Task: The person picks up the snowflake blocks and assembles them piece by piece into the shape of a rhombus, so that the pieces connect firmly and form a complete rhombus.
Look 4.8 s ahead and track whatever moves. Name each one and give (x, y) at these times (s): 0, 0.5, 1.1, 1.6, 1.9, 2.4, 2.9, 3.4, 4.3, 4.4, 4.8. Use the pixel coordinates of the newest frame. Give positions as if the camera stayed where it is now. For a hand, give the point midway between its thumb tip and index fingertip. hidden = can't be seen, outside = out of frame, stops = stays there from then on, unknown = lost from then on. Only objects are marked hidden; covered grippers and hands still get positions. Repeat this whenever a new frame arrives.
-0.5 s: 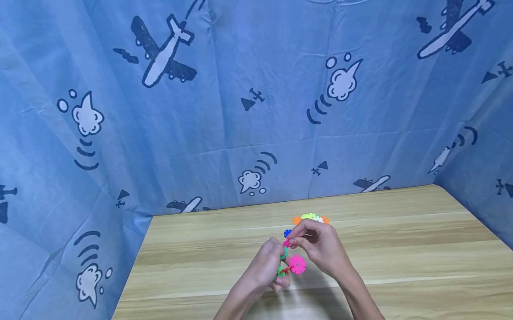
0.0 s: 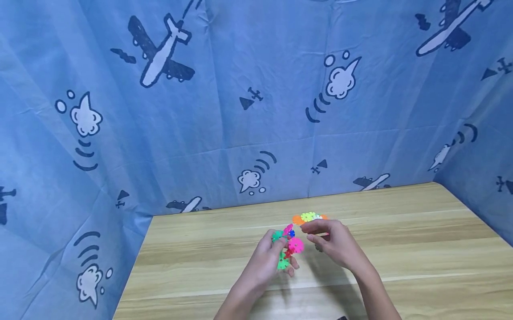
brown snowflake block: hidden (321, 246) (319, 251) (308, 245) (307, 239) (304, 232) (301, 232) (298, 233) (290, 231) stops
left hand: (298, 238) (297, 232) (290, 228) (290, 228) (292, 229) (298, 232) (300, 236) (299, 235) (295, 233) stops
right hand: (313, 235) (323, 251) (326, 254) (319, 246) (317, 240) (313, 234) (310, 233) (306, 232) (301, 236) (301, 236) (301, 232)

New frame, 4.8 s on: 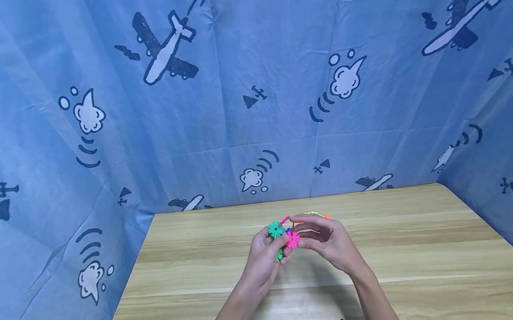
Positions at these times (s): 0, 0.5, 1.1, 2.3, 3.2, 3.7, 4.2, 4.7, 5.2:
green, red and pink snowflake block assembly: (283, 242) (289, 243) (289, 250) (287, 252) (287, 251) (286, 250) (285, 248) (284, 245) (288, 248)
brown snowflake block: (293, 228) (295, 224) (286, 229) (290, 230) (292, 230) (291, 229) (293, 228) (296, 228) (302, 232)
pink snowflake block: (328, 229) (328, 229) (328, 229) (330, 240) (329, 246) (323, 234) (320, 225) (313, 223) (307, 220)
left hand: (297, 231) (301, 227) (293, 231) (291, 228) (294, 227) (296, 228) (299, 230) (303, 232) (309, 238)
right hand: (303, 232) (307, 228) (320, 224) (338, 246) (335, 249) (330, 238) (326, 229) (320, 223) (316, 217)

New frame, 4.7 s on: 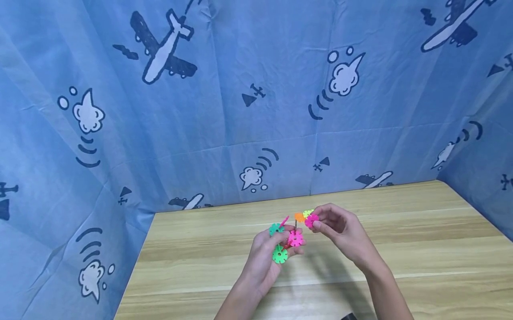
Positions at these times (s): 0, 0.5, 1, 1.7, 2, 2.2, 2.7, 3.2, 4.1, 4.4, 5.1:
pink snowflake block: (312, 220) (307, 218) (304, 219) (301, 222) (300, 223) (301, 223) (299, 222) (307, 222) (306, 218) stops
left hand: (302, 230) (309, 236) (309, 237) (309, 237) (309, 238) (308, 239) (307, 237) (308, 235) stops
right hand: (319, 221) (316, 215) (313, 217) (311, 222) (311, 223) (311, 223) (309, 223) (305, 224) (309, 222) stops

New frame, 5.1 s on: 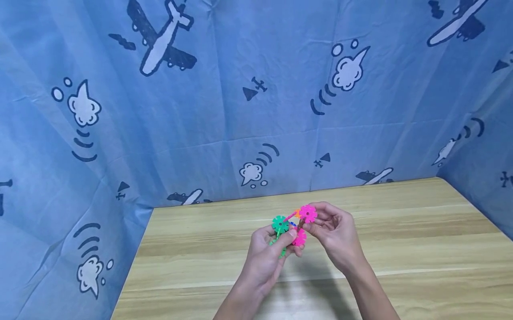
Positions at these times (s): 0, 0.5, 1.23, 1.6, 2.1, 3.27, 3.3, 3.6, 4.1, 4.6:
green, red and pink snowflake block assembly: (287, 238) (281, 237) (280, 236) (279, 236) (277, 235) (281, 237) (286, 239) (282, 237) (285, 238) (287, 239)
pink snowflake block: (289, 217) (282, 214) (279, 213) (278, 214) (270, 212) (278, 214) (278, 214) (280, 216) stops
brown snowflake block: (301, 224) (329, 211) (299, 222) (297, 224) (291, 216) (300, 222) (304, 222) stops
pink snowflake block: (308, 213) (340, 201) (309, 213) (306, 216) (297, 207) (308, 212) (307, 212) (309, 211) stops
white snowflake block: hidden (318, 213) hidden hidden hidden (324, 218) (324, 218) (324, 218) (322, 209) (322, 200)
left hand: (308, 230) (303, 228) (299, 223) (300, 226) (293, 221) (295, 223) (295, 223) (291, 226) (297, 220) (299, 224)
right hand: (310, 218) (335, 207) (310, 217) (309, 220) (316, 212) (327, 219) (328, 219) (329, 218) (330, 205) (331, 199)

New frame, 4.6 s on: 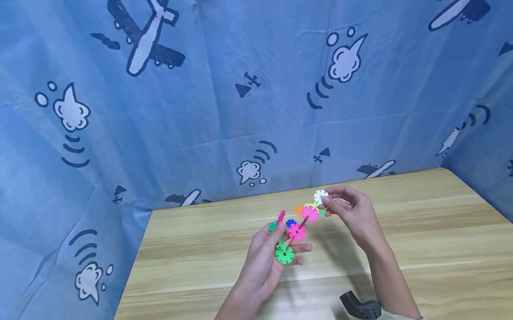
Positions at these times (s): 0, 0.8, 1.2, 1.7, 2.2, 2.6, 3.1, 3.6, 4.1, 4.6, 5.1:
green, red and pink snowflake block assembly: (285, 240) (290, 243) (292, 245) (290, 246) (289, 245) (293, 244) (294, 246) (294, 249) (285, 246) (300, 255) (298, 256)
pink snowflake block: (281, 217) (285, 219) (289, 220) (289, 221) (289, 221) (294, 221) (294, 222) (296, 224) (299, 210) (299, 224) (302, 227)
brown snowflake block: (304, 222) (307, 227) (309, 228) (307, 229) hidden hidden hidden hidden (303, 230) (325, 250) (324, 256)
pink snowflake block: (310, 213) (312, 217) (311, 220) (314, 218) (312, 218) (316, 219) (318, 220) (320, 222) (308, 220) (322, 236) (337, 255)
white snowflake block: (321, 197) (304, 202) (299, 206) (294, 210) (293, 211) (301, 210) (301, 212) (303, 214) (310, 203) (306, 214) (309, 215)
left hand: (297, 224) (302, 226) (303, 227) (302, 226) (302, 227) (301, 229) (301, 231) (305, 228) (295, 229) (313, 237) (310, 240)
right hand: (331, 196) (314, 200) (309, 203) (304, 208) (301, 212) (300, 214) (301, 216) (301, 219) (312, 206) (308, 219) (309, 222)

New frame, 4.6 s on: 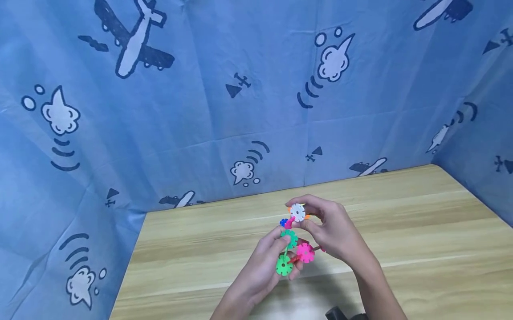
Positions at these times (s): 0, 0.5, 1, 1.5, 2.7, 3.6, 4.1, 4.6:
green, red and pink snowflake block assembly: (292, 253) (290, 254) (289, 256) (289, 259) (287, 251) (281, 243) (285, 251) (286, 259)
pink snowflake block: (290, 223) (294, 225) (292, 229) (294, 232) (288, 226) (259, 228) (267, 233) (273, 235)
brown snowflake block: (317, 248) (315, 253) (315, 255) (314, 259) (312, 247) (287, 217) (296, 226) (302, 236)
pink snowflake block: (313, 234) (328, 253) (327, 253) (327, 256) (323, 246) (288, 206) (298, 215) (308, 226)
white snowflake block: (297, 212) (300, 214) (299, 216) (301, 221) (293, 213) (253, 218) (260, 220) (268, 222)
left hand: (305, 235) (302, 239) (300, 241) (298, 242) (296, 232) (288, 227) (286, 217) (290, 217)
right hand: (300, 218) (301, 220) (299, 223) (300, 230) (298, 206) (294, 231) (297, 236) unknown

